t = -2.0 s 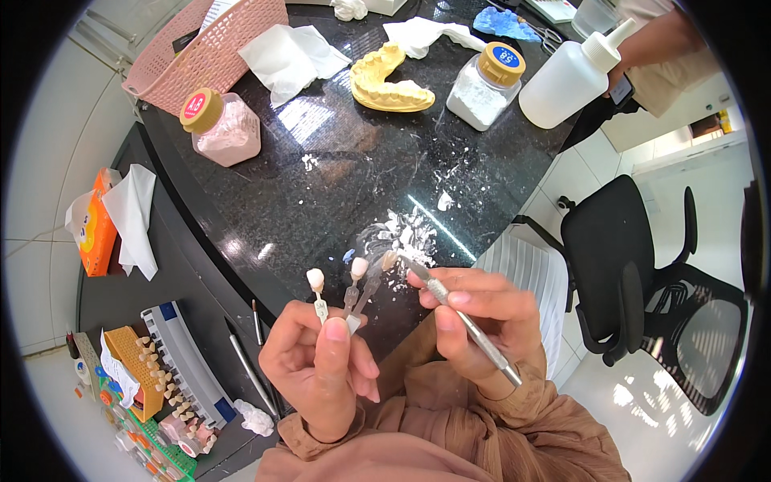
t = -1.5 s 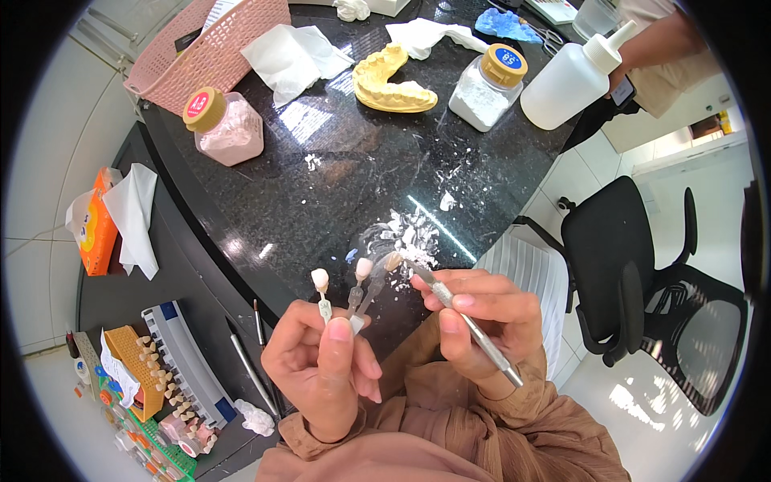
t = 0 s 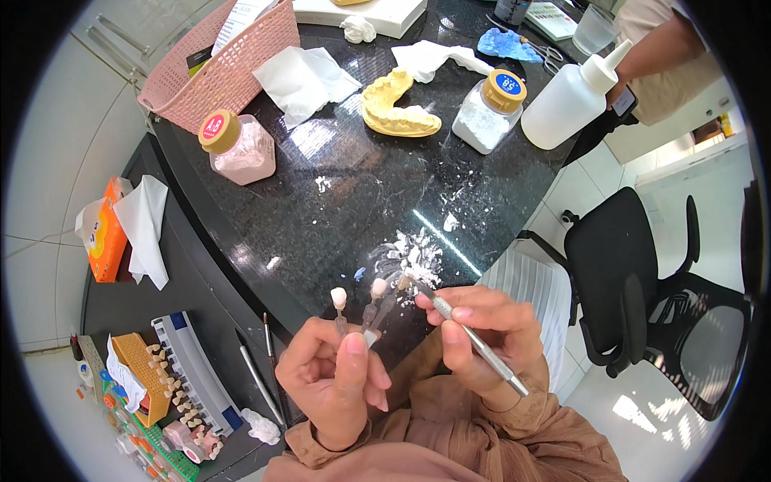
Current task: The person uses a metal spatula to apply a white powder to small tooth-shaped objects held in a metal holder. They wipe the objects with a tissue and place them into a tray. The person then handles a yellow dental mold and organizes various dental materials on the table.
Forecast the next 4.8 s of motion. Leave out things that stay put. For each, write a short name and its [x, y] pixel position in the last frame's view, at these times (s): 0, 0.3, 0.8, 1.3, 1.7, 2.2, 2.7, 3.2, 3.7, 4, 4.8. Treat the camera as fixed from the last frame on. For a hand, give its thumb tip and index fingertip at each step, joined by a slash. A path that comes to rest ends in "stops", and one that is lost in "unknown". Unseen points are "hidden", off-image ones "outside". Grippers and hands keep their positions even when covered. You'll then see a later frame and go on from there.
bunch of three tooth shade tabs: [369, 315] [368, 317] [375, 320] [376, 319] [375, 320] [372, 315] [383, 314] [384, 315] [382, 315] [383, 315] [388, 320]
metal spatula with pointed blade: [469, 335] [468, 341] [472, 336] [478, 335] [495, 335] [508, 311] [466, 349] [457, 349] [458, 346] [460, 341] [466, 349]
left hand: [349, 325]/[359, 347] [351, 333]/[359, 349] [365, 341]/[368, 352] [365, 341]/[368, 349] [363, 343]/[366, 350] [353, 333]/[362, 345] [367, 331]/[371, 352] [370, 333]/[374, 349] [367, 333]/[372, 353] [369, 333]/[371, 354] [385, 344]/[377, 347]
right hand: [440, 323]/[462, 313] [439, 327]/[460, 317] [444, 326]/[457, 316] [447, 327]/[463, 310] [460, 320]/[480, 304] [481, 294]/[490, 287] [434, 350]/[458, 328] [425, 345]/[442, 326] [424, 342]/[440, 322] [427, 338]/[444, 315] [440, 345]/[450, 330]

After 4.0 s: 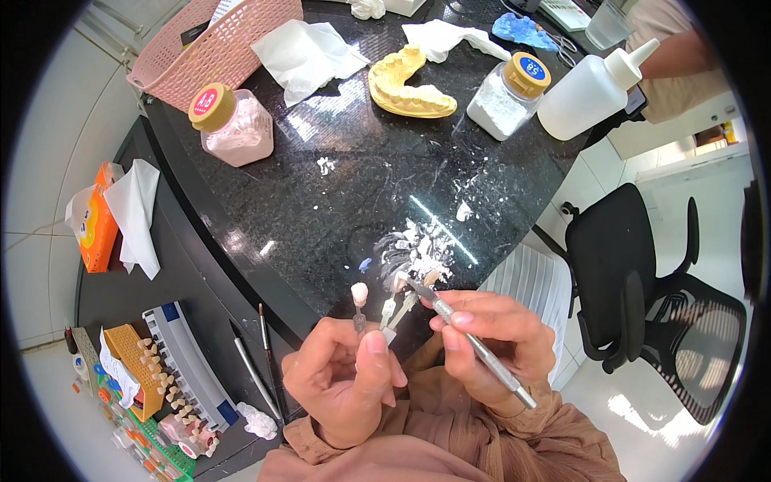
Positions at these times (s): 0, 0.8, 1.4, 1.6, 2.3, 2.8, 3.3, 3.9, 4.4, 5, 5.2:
metal spatula with pointed blade: [470, 339] [477, 348] [480, 345] [482, 337] [490, 354] [487, 349] [500, 341] [470, 350] [470, 344] [472, 349] [469, 352]
left hand: [374, 329]/[375, 350] [390, 340]/[381, 343] [394, 344]/[384, 342] [395, 343]/[386, 337] [400, 344]/[388, 335] [399, 344]/[389, 334] [373, 332]/[375, 348] [357, 322]/[365, 345] [357, 320]/[365, 343] [361, 323]/[368, 341] [363, 324]/[370, 343]
right hand: [434, 334]/[455, 312] [449, 342]/[462, 327] [440, 341]/[461, 321] [447, 337]/[464, 312] [443, 351]/[466, 336] [444, 339]/[462, 332] [471, 339]/[490, 315] [433, 337]/[459, 322] [439, 331]/[466, 318] [439, 331]/[464, 320] [435, 334]/[454, 322]

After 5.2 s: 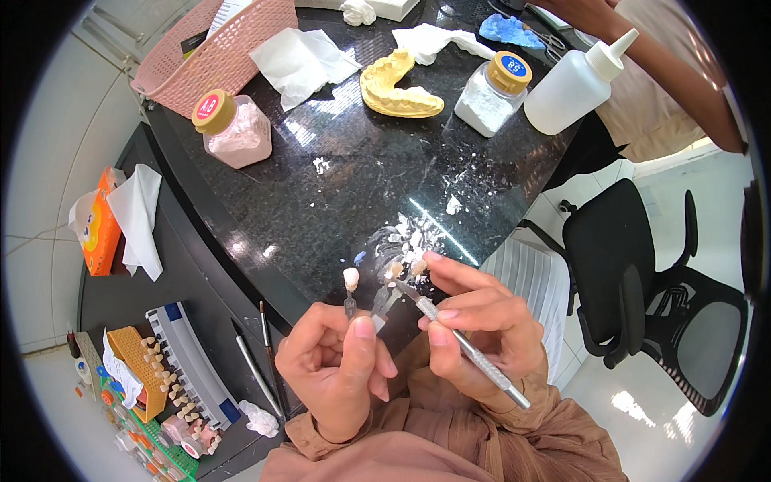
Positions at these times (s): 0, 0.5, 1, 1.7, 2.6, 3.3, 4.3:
bunch of three tooth shade tabs: [379, 299] [380, 301] [384, 300] [370, 294] [381, 317] [386, 312] [384, 307]
metal spatula with pointed blade: [461, 341] [464, 341] [467, 340] [502, 318] [487, 342] [482, 338] [481, 336]
left hand: [358, 316]/[366, 334] [363, 318]/[368, 339] [369, 317]/[372, 339] [339, 307]/[359, 327] [337, 314]/[365, 345] [344, 314]/[372, 340] [349, 313]/[368, 335]
right hand: [428, 324]/[446, 311] [429, 326]/[447, 312] [434, 323]/[450, 308] [485, 306]/[497, 282] [449, 341]/[466, 320] [440, 332]/[467, 321] [439, 329]/[461, 313]

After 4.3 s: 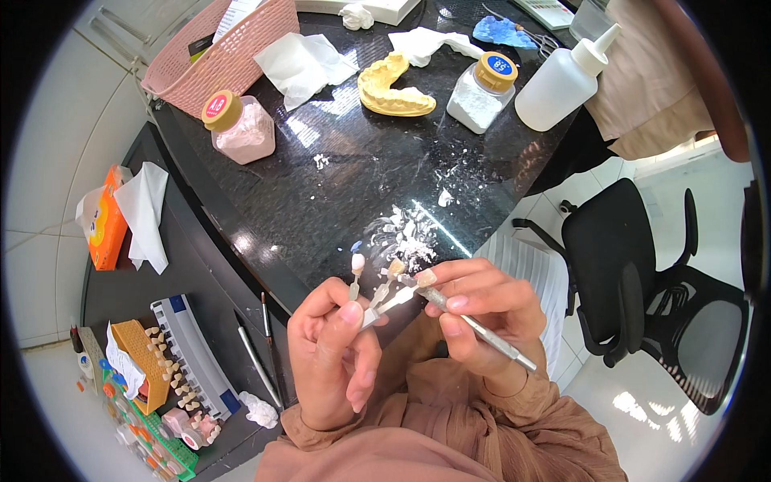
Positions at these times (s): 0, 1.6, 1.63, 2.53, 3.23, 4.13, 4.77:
metal spatula with pointed blade: [472, 323] [449, 337] [448, 337] [448, 329] [441, 336] [455, 344] [462, 328]
left hand: [346, 299]/[364, 321] [365, 303]/[371, 325] [365, 303]/[371, 325] [365, 305]/[373, 326] [370, 307]/[371, 323] [375, 313]/[369, 315] [362, 306]/[366, 326]
right hand: [432, 316]/[452, 299] [420, 330]/[438, 322] [419, 330]/[436, 322] [420, 319]/[437, 309] [416, 327]/[430, 319] [428, 327]/[434, 329] [429, 323]/[450, 311]

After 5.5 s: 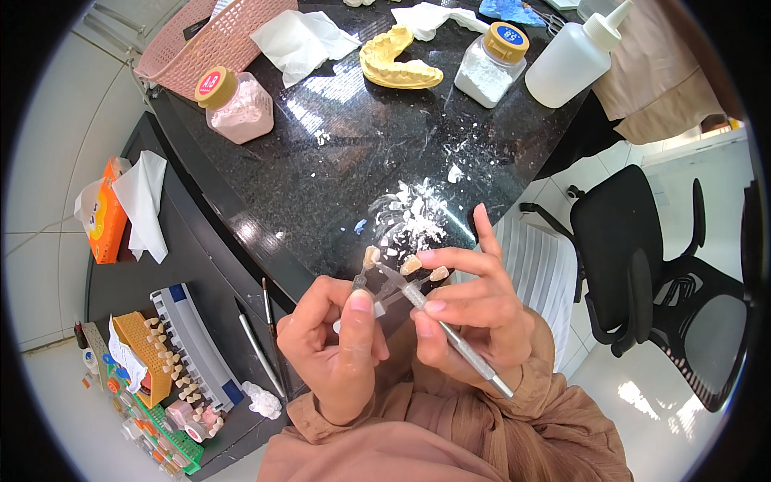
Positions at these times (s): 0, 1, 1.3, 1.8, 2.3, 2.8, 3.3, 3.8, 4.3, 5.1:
bunch of three tooth shade tabs: [387, 289] [388, 285] [390, 284] [387, 280] [387, 301] [380, 320] [381, 323] [384, 319] [387, 317] [392, 312]
metal spatula with pointed blade: [443, 327] [440, 331] [453, 332] [515, 303] [516, 281] [462, 329] [483, 315] [484, 313] [487, 312] [493, 305]
left hand: [355, 287]/[365, 314] [362, 290]/[371, 310] [358, 288]/[369, 302] [351, 285]/[366, 291] [346, 285]/[367, 311] [339, 292]/[355, 325] [341, 290]/[358, 330] [340, 286]/[361, 327] [346, 288]/[361, 324] [357, 290]/[370, 318]
right hand: [417, 310]/[435, 305] [415, 308]/[434, 296] [420, 306]/[439, 293] [480, 280]/[493, 266] [478, 268]/[491, 248] [430, 331]/[449, 312] [447, 316]/[459, 299] [452, 314]/[461, 299] [453, 312]/[462, 297] [459, 302]/[467, 287]

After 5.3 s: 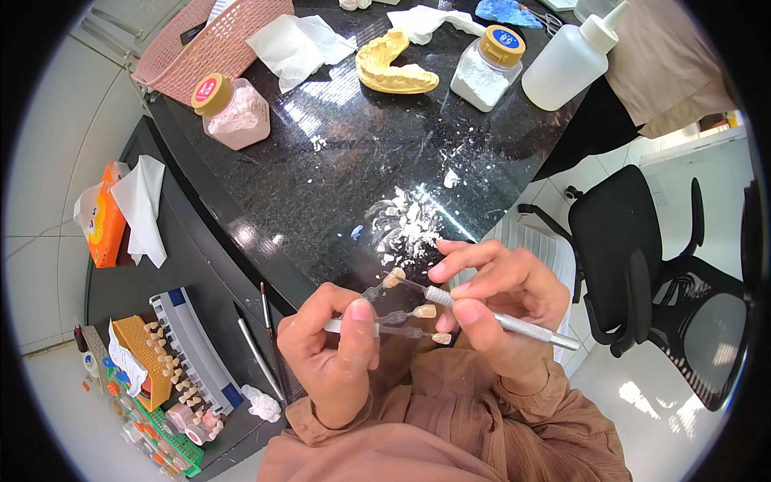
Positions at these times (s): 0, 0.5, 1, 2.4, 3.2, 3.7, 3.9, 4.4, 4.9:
bunch of three tooth shade tabs: [392, 317] [396, 317] [397, 316] [381, 312] [358, 321] [358, 325] stops
metal spatula with pointed blade: [488, 315] [496, 312] [494, 310] [506, 296] [505, 316] [473, 314] stops
left hand: [358, 298]/[369, 321] [363, 303]/[372, 320] [368, 303]/[373, 317] [337, 291]/[362, 314] [318, 285]/[343, 317] [320, 290]/[343, 324] stops
right hand: [452, 309]/[458, 295] [456, 309]/[460, 295] [459, 301]/[462, 294] [471, 272]/[481, 262] [463, 316]/[479, 294] [436, 315]/[441, 298] [437, 316]/[444, 297] [433, 317]/[440, 297] [440, 315]/[447, 298]

